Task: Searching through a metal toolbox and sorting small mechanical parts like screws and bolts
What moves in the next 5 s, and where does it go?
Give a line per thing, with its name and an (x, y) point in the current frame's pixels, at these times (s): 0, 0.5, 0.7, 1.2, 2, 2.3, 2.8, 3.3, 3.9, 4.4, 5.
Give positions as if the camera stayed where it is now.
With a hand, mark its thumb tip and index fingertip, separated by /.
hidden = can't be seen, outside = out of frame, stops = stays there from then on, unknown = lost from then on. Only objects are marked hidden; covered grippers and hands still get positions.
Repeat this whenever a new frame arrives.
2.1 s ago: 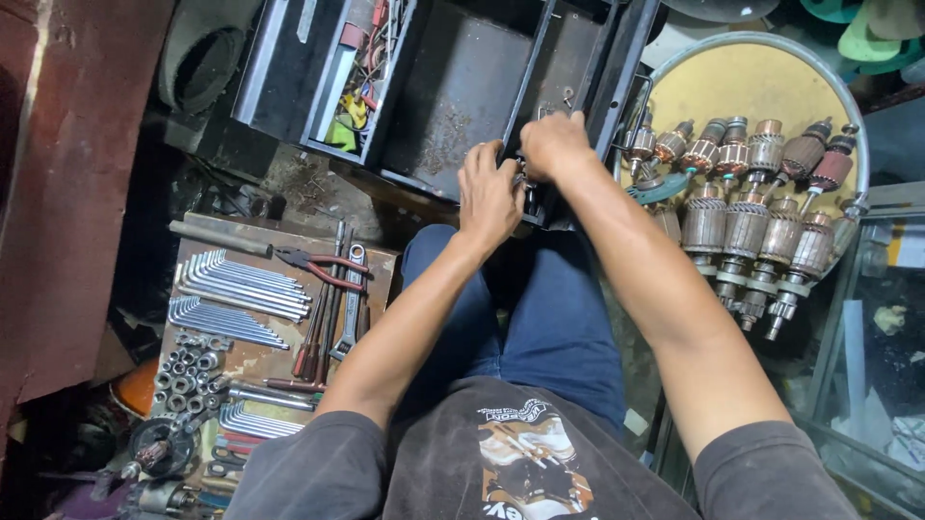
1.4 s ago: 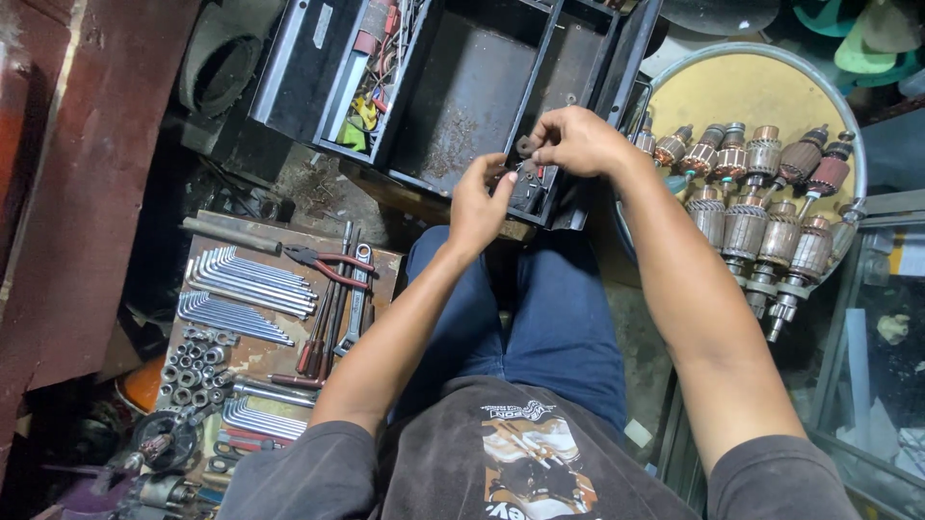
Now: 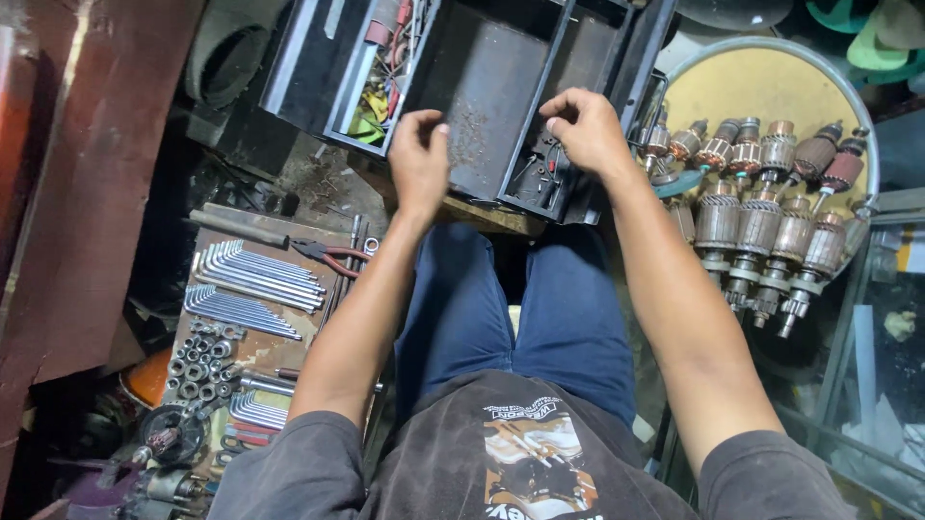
small silver socket: hidden hidden hidden (530, 155) (379, 237) (230, 269) hidden hidden hidden hidden hidden
left hand: (442, 132)/(438, 119) (540, 195)/(530, 193) (543, 198)/(532, 192) (525, 165)/(528, 158) (388, 244)/(379, 228) (247, 274)/(243, 272) (244, 267)/(240, 264) (481, 201)/(475, 187) (541, 182)/(539, 166) (542, 186)/(534, 170) (551, 190)/(534, 182)
right hand: (554, 127)/(546, 115) (548, 180)/(548, 172) (545, 182)/(544, 176) (547, 145)/(532, 140) (385, 239)/(382, 227) (219, 262)/(207, 262) (298, 211)/(294, 198) (532, 138)/(526, 119) (555, 155)/(554, 149) (595, 132)/(591, 130) (561, 117)/(566, 115)

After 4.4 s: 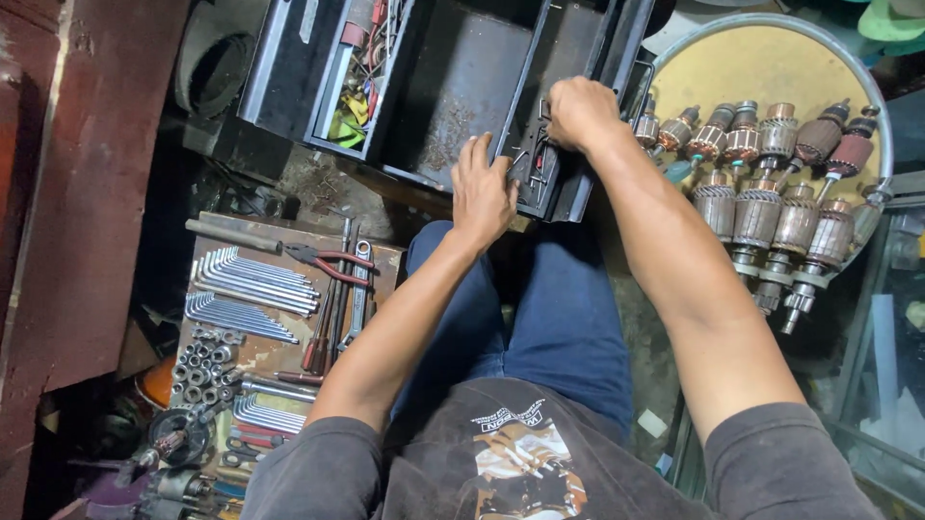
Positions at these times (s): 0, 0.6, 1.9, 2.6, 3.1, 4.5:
left hand: (513, 184)/(504, 167) (523, 187)/(506, 179) (520, 174)/(512, 155) (394, 130)/(393, 127) (477, 160)/(473, 147) (509, 180)/(509, 168)
right hand: (570, 124)/(566, 122) (534, 110)/(540, 108) (544, 127)/(539, 113) (504, 115)/(501, 108) (551, 118)/(551, 120) (529, 129)/(528, 140)

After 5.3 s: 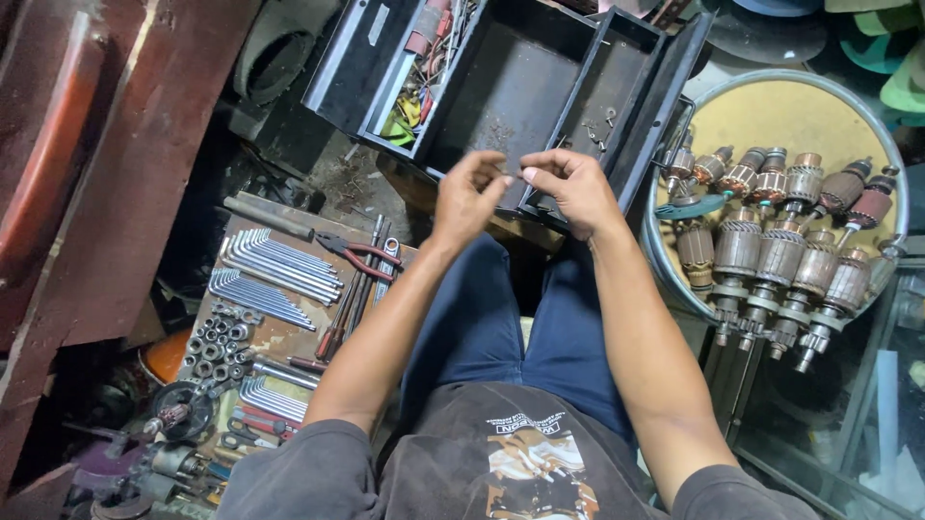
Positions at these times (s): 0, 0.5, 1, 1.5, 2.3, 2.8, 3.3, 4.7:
left hand: (508, 182)/(503, 157) (439, 133)/(427, 108) (537, 198)/(534, 180) (519, 185)/(516, 164) (435, 143)/(427, 129) (527, 199)/(524, 172) (469, 154)/(470, 147) (523, 177)/(522, 162)
right hand: (526, 177)/(524, 160) (583, 170)/(565, 161) (563, 161)/(564, 166) (522, 173)/(523, 166) (562, 174)/(558, 171) (539, 175)/(539, 178) (519, 157)/(516, 149) (528, 167)/(522, 169)

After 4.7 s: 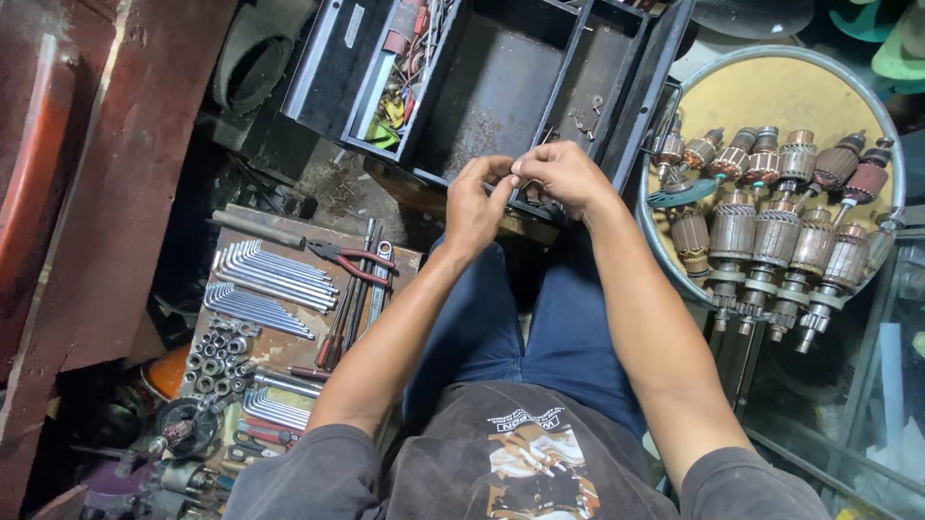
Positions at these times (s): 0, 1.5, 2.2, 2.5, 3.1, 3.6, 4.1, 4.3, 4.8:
small metal ring clip: hidden hidden (524, 160) (496, 153) hidden hidden hidden hidden hidden
left hand: (516, 181)/(513, 166) (524, 182)/(523, 166) (517, 173)/(519, 163) (485, 165)/(485, 158) (395, 136)/(378, 130) (513, 184)/(513, 172) (536, 193)/(532, 179) (533, 194)/(531, 181) (527, 174)/(524, 154)
right hand: (520, 171)/(515, 173) (557, 146)/(556, 137) (536, 164)/(528, 144) (519, 165)/(510, 139) (546, 155)/(539, 138) (564, 163)/(554, 157) (563, 145)/(560, 151) (565, 149)/(562, 155) (534, 162)/(535, 139)

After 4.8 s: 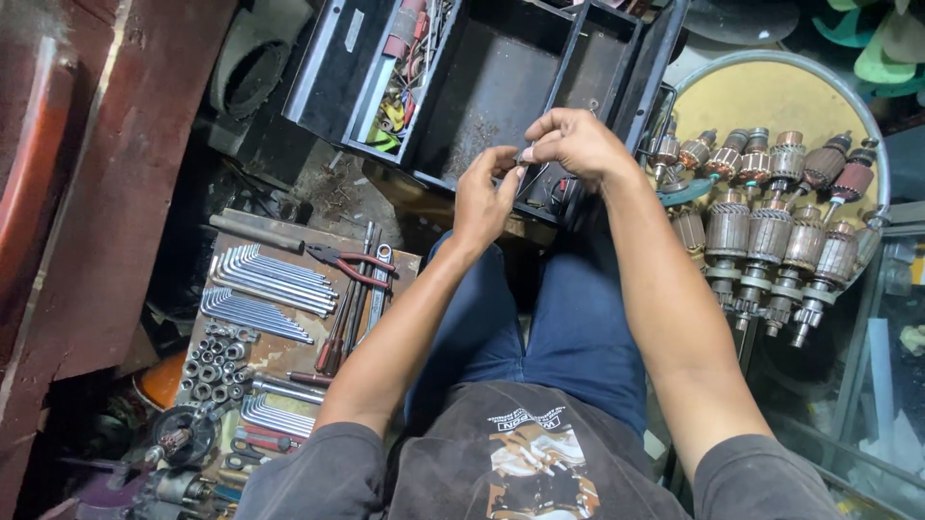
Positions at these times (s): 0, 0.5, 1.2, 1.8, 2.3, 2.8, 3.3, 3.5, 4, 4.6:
short silver pin: hidden hidden hidden hidden hidden hidden (519, 161) (490, 157) hidden hidden
left hand: (521, 173)/(518, 153) (505, 175)/(505, 162) (372, 148)/(354, 139) (516, 184)/(513, 174) (515, 187)/(515, 179) (517, 186)/(517, 173) (522, 181)/(523, 169) (489, 172)/(492, 167) (444, 146)/(436, 130) (424, 120)/(424, 110)
right hand: (528, 161)/(529, 138) (509, 163)/(505, 138) (556, 126)/(550, 118) (556, 144)/(554, 143) (557, 165)/(554, 171) (559, 168)/(563, 169) (521, 169)/(525, 172) (525, 172)/(532, 166) (544, 163)/(546, 147) (514, 129)/(520, 122)

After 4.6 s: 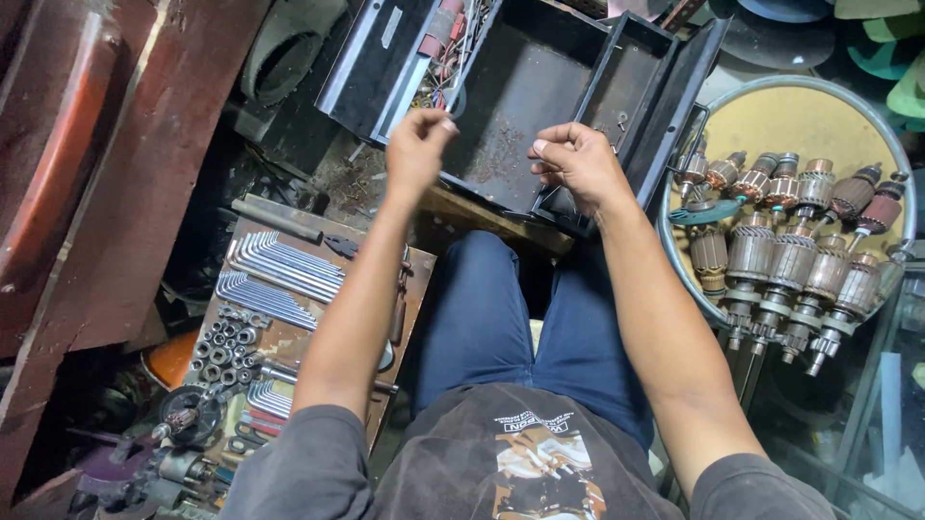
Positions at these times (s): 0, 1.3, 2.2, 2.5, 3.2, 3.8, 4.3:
left hand: (449, 127)/(449, 118) (478, 160)/(475, 147) (513, 183)/(507, 153) (428, 136)/(416, 98) (517, 202)/(514, 187) (524, 207)/(522, 193) (526, 194)/(525, 171)
right hand: (538, 144)/(545, 137) (561, 197)/(559, 190) (519, 172)/(510, 159) (523, 159)/(514, 147) (562, 214)/(566, 203) (561, 193)/(562, 183) (550, 181)/(543, 163)

